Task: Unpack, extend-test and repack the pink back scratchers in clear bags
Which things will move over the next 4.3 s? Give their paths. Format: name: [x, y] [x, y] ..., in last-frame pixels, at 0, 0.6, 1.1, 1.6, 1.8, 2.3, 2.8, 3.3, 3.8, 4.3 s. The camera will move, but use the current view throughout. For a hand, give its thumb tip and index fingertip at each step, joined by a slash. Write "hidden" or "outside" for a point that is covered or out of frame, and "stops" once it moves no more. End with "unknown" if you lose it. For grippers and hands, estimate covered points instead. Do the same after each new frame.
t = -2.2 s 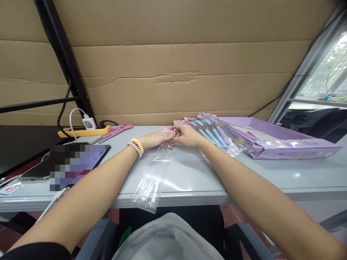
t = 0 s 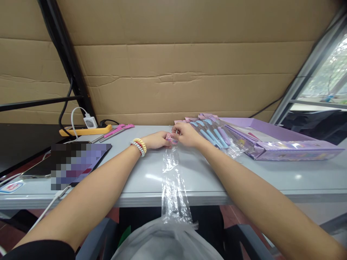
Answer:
clear plastic bag: [173, 182] [167, 181] [171, 181] [173, 180] [174, 180] [174, 180] [174, 180] [145, 180] [147, 181] [159, 174]
small pink label card: [171, 136] [172, 136] [172, 134] [175, 128] [176, 128] [176, 130] [175, 133] [174, 137] stops
left hand: [173, 145]/[172, 146] [172, 144]/[172, 145] [171, 144]/[170, 147] [171, 146]/[172, 146] [171, 146]/[172, 146] [171, 146]/[172, 146] [172, 146]/[171, 148] [170, 149]/[174, 149] [172, 143]/[172, 146] [165, 139]/[165, 141]
right hand: [171, 135]/[173, 136] [171, 134]/[175, 135] [173, 130]/[177, 133] [176, 122]/[179, 126] [175, 123]/[179, 127] [175, 127]/[177, 131] [177, 130]/[181, 134] [177, 135]/[180, 137] stops

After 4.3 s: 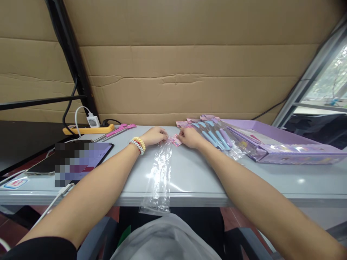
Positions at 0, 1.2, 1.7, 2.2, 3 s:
clear plastic bag: [160, 175] [164, 175] [154, 176] [152, 176] [160, 175]
right hand: [178, 138]/[181, 139] [179, 148]/[184, 142] [180, 148]/[185, 144] [181, 145]/[181, 138] [176, 134]/[173, 132]

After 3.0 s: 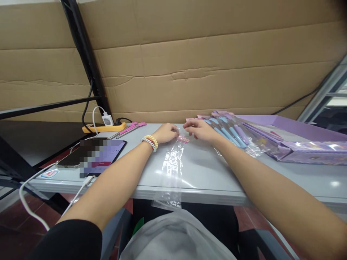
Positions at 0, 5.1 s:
clear plastic bag: [171, 170] [185, 167]
right hand: [186, 130]/[183, 129] [192, 115]/[195, 123]

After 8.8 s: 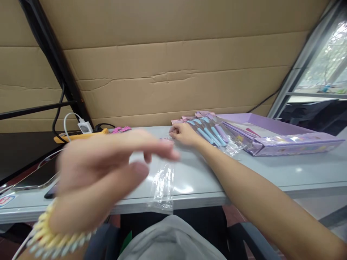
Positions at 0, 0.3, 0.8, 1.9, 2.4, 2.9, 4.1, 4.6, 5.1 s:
clear plastic bag: [164, 177] [170, 172] [164, 167] [149, 124] [194, 109] [242, 104] hidden hidden hidden
left hand: [151, 175]/[175, 148] [165, 125]/[159, 112] [156, 132]/[156, 133] [133, 121]/[130, 116] [143, 118]/[140, 117] [149, 121]/[145, 119] [158, 132]/[157, 129] [159, 141]/[161, 138] [166, 147]/[170, 143]
right hand: [172, 134]/[171, 135] [170, 132]/[170, 133] [169, 128]/[171, 136] [170, 146]/[164, 126] [207, 107]/[205, 102] [233, 108]/[239, 106] unknown

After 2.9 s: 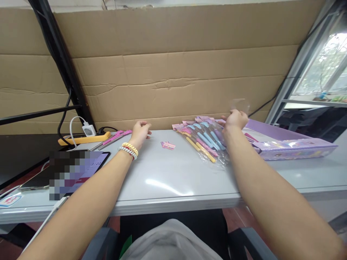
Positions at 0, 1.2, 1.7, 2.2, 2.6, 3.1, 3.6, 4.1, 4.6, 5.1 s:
clear bag with lilac header: [195, 139] [195, 139] [195, 139] [193, 138] [191, 136] [162, 128] [152, 125] [145, 125] [136, 122] [137, 122]
pink telescopic back scratcher: [198, 142] [198, 142] [196, 141] [194, 139] [192, 138] [167, 129] [160, 128] [155, 127] [150, 124] [153, 125]
left hand: [151, 125]/[147, 123] [159, 136]/[158, 133] [160, 144]/[162, 141] [167, 150]/[170, 147] [171, 149]/[168, 141] [170, 127]/[174, 134] [160, 123]/[162, 126] [157, 121]/[156, 125] [151, 118]/[148, 123] [147, 116]/[146, 120]

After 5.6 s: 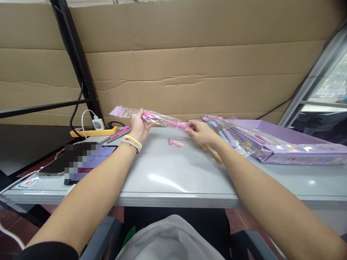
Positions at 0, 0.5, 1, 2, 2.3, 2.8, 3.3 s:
clear bag with lilac header: [144, 117] [144, 115] [155, 147] [150, 150] [152, 150] [155, 149] [155, 149]
pink telescopic back scratcher: [167, 121] [174, 120] [201, 103] [202, 116] [197, 120] [188, 125] [176, 122]
left hand: [143, 109]/[147, 112] [138, 110]/[142, 109] [157, 133]/[157, 135] [161, 144]/[159, 142] [156, 147]/[162, 142] [166, 133]/[173, 132] [167, 125]/[170, 126]
right hand: [186, 131]/[189, 132] [183, 125]/[189, 130] [198, 114]/[201, 114] [193, 114]/[198, 119] [198, 113]/[194, 120] [188, 123]/[187, 123] [186, 116]/[185, 122]

